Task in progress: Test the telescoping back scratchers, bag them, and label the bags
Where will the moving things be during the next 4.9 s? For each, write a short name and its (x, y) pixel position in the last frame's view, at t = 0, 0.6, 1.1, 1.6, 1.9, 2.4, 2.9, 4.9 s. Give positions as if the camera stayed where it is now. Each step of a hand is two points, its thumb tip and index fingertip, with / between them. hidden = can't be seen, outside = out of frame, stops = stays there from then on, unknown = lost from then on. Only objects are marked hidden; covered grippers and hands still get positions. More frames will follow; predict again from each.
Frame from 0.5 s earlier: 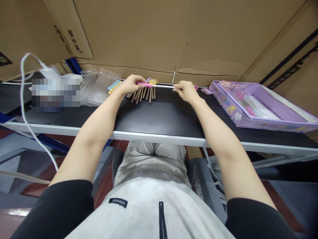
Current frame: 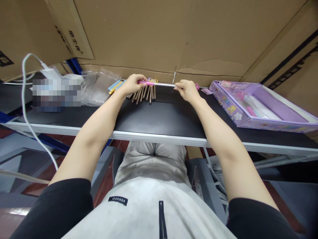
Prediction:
pink telescoping back scratcher: (168, 85) (169, 86) (169, 86) (168, 89) (166, 91) (165, 94) (167, 97) (164, 94)
left hand: (145, 85)/(146, 83) (151, 87)/(153, 85) (153, 88)/(155, 86) (155, 92)/(156, 90) (158, 92)/(157, 92) (162, 98)/(163, 96) (164, 103)/(167, 99) unknown
right hand: (171, 88)/(173, 90) (168, 88)/(169, 92) (166, 88)/(167, 93) (167, 90)/(166, 92) (163, 93)/(163, 93) (165, 93)/(162, 92) (170, 94)/(164, 92) (173, 95)/(168, 94)

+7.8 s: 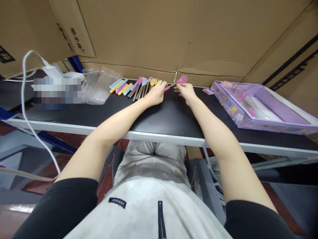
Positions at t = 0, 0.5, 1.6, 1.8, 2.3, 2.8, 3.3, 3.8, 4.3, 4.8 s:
pink telescoping back scratcher: (170, 86) (175, 83) (172, 81) (172, 81) (171, 79) (172, 70) (171, 74) (168, 79) (171, 71) (172, 76)
left hand: (161, 94)/(168, 89) (165, 90)/(167, 89) (162, 85)/(164, 85) (163, 86)/(164, 87) (160, 84)/(160, 85) (137, 75)/(136, 77) (135, 78)/(134, 80) (158, 84)/(154, 88) (141, 76)/(138, 80) (140, 80)/(138, 84)
right hand: (174, 83)/(173, 86) (174, 74)/(177, 81) (179, 74)/(176, 78) (178, 72)/(177, 77) (178, 71)/(176, 76) (206, 61)/(207, 66) (206, 63)/(206, 72) (172, 67)/(177, 78) (200, 63)/(202, 69) (198, 62)/(199, 75)

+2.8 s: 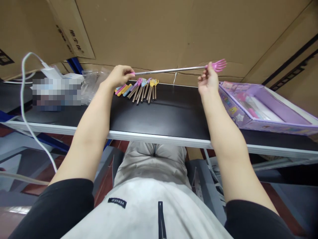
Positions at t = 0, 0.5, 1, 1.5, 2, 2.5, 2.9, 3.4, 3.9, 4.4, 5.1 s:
pink telescoping back scratcher: (171, 70) (171, 74) (167, 80) (171, 72) (171, 77) (170, 80) (169, 77) (176, 74) (172, 79) (169, 81) (162, 87)
left hand: (136, 76)/(135, 78) (134, 78)/(134, 81) (158, 85)/(154, 89) (140, 77)/(137, 81) (139, 81)/(137, 85) (159, 85)/(155, 91) (158, 82)/(154, 86) (139, 78)/(135, 82) (149, 85)/(145, 88) (159, 86)/(154, 91) (165, 87)/(163, 92)
right hand: (206, 62)/(207, 67) (206, 63)/(206, 73) (171, 68)/(177, 79) (199, 64)/(201, 70) (198, 63)/(199, 75) (175, 66)/(181, 79) (177, 66)/(179, 75) (218, 53)/(214, 70) (192, 72)/(192, 77) (175, 69)/(173, 80) (161, 89)/(161, 86)

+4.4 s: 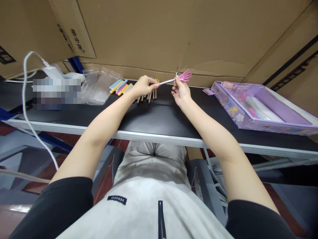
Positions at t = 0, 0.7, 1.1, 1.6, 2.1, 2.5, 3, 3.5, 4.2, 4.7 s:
pink telescoping back scratcher: (169, 81) (162, 87) (163, 89) (167, 93) (177, 94) stops
left hand: (159, 86)/(154, 91) (165, 86)/(163, 92) (164, 92)/(165, 95) (168, 102)/(169, 99) (157, 94)/(161, 95) (158, 95)/(161, 97) (157, 94)/(160, 97) (141, 80)/(143, 79) (113, 86)/(102, 79) (112, 83)/(107, 73)
right hand: (175, 69)/(173, 80) (161, 89)/(161, 86) (160, 90)/(159, 88) (164, 95)/(165, 91) (174, 96)/(172, 93) (176, 95)/(174, 94) (180, 94)/(177, 96) (182, 98)/(178, 96) stops

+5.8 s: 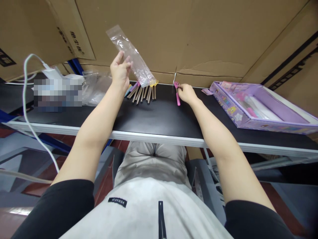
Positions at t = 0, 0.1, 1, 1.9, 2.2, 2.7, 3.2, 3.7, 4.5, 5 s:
clear plastic sleeve bag: (131, 57) (136, 62) (141, 78) (144, 79) (144, 80) (142, 83) (137, 85) stops
left hand: (130, 67)/(122, 49) (134, 68)/(127, 50) (137, 63)/(134, 61) (132, 70)/(124, 62) (130, 72)/(127, 65) (143, 72)/(134, 60) (157, 96)/(163, 85) (154, 92)/(158, 90) (154, 96)/(158, 93) (153, 93)/(155, 93)
right hand: (178, 89)/(174, 91) (172, 83)/(170, 86) (164, 93)/(167, 91) (169, 89)/(170, 88) (169, 89)/(170, 88) (169, 90)/(169, 89) (164, 92)/(164, 91) (162, 94)/(162, 93) (162, 91)/(158, 89) (162, 91)/(159, 92)

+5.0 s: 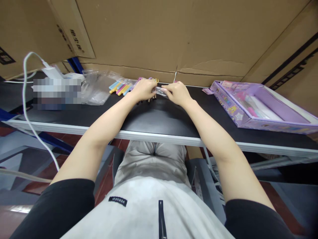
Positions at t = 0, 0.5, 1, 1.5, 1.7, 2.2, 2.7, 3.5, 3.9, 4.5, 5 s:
pink telescoping back scratcher: (178, 92) (178, 92) (178, 93) (175, 92) (175, 91) (175, 91) (176, 84) (169, 89) (167, 89) (159, 91) (157, 88)
clear plastic sleeve bag: (138, 84) (138, 85) (137, 85) (136, 85) (136, 85) (135, 86) (129, 84) (132, 85) (136, 86) stops
left hand: (154, 92)/(155, 92) (147, 90)/(149, 90) (146, 90)/(147, 90) (144, 90)/(146, 89) (144, 90)/(146, 89) (144, 90)/(146, 90) (140, 89)/(141, 88) (143, 90)/(144, 89) (147, 92)/(148, 89) (150, 91)/(151, 90) (144, 89)/(146, 88)
right hand: (162, 90)/(159, 91) (176, 88)/(178, 90) (179, 95)/(180, 98) (181, 96)/(182, 96) (180, 94)/(180, 95) (182, 93)/(181, 94) (183, 86)/(182, 85) (176, 90)/(175, 90) (171, 91)/(171, 91) (163, 93)/(163, 92) (167, 90)/(169, 90)

